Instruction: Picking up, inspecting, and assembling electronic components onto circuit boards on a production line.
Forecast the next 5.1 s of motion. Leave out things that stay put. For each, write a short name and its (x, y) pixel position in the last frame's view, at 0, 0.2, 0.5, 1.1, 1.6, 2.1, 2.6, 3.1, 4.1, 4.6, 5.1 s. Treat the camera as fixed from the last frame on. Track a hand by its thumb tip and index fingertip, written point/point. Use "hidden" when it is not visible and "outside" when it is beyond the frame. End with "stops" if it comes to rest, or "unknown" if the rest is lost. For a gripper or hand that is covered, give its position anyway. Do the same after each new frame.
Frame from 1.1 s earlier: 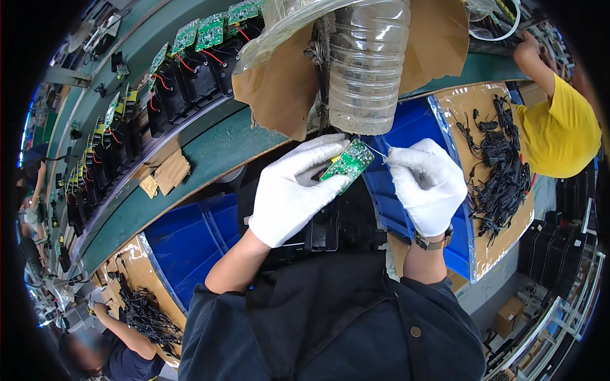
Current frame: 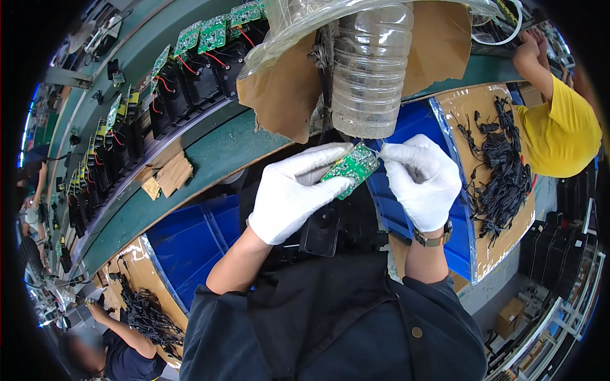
green circuit board with black adapter case: (352, 170) (351, 172) (353, 166) (353, 162) (356, 177) (293, 219) hidden (128, 28) (152, 36) stops
green circuit board with black adapter case: hidden hidden hidden hidden hidden hidden hidden hidden (110, 81) (163, 173) (163, 166)
thin silver solder wire: (377, 152) (381, 149) (378, 150) (375, 148) (383, 147) (394, 154) (390, 160) (399, 157) (387, 146) hidden hidden
left hand: (344, 187)/(345, 152) (345, 188)/(346, 155) (348, 184)/(347, 149) (346, 181)/(344, 147) (348, 192)/(352, 157) (294, 250)/(290, 183) unknown
right hand: (389, 162)/(385, 152) (393, 162)/(392, 152) (391, 163)/(389, 153) (386, 160)/(383, 150) (395, 160)/(391, 150) (404, 168)/(401, 161) (399, 172)/(395, 162) (407, 171)/(404, 161) (395, 169)/(392, 154) (456, 132)/(455, 126) (557, 158)/(563, 163)

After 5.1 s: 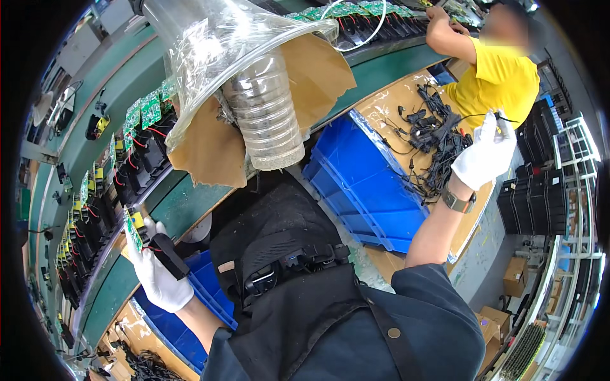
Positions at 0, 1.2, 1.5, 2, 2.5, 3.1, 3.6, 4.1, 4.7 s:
green circuit board with black adapter case: (135, 230) (254, 253) (256, 253) (260, 249) (264, 245) (264, 244) (264, 242) (271, 253) (284, 230)
short black cable: (498, 120) (283, 231) (284, 229) (285, 225) (288, 218) (289, 217) (289, 217) (288, 223) hidden
thin silver solder wire: hidden (285, 212) (287, 209) (290, 206) (295, 202) (297, 199) (297, 200) (286, 204) (337, 177)
left hand: (146, 251)/(130, 222) (242, 287)/(255, 228) (243, 286)/(254, 229) (260, 281)/(255, 227) (262, 273)/(258, 220) (257, 271)/(263, 225) (258, 266)/(262, 221) (275, 272)/(269, 225) (284, 250)/(279, 206)
right hand: (488, 115)/(496, 117) (295, 243)/(284, 221) (296, 240)/(285, 219) (296, 235)/(287, 216) (299, 230)/(293, 209) (299, 227)/(293, 209) (300, 228)/(293, 210) (303, 231)/(286, 211) (327, 212)/(321, 188)

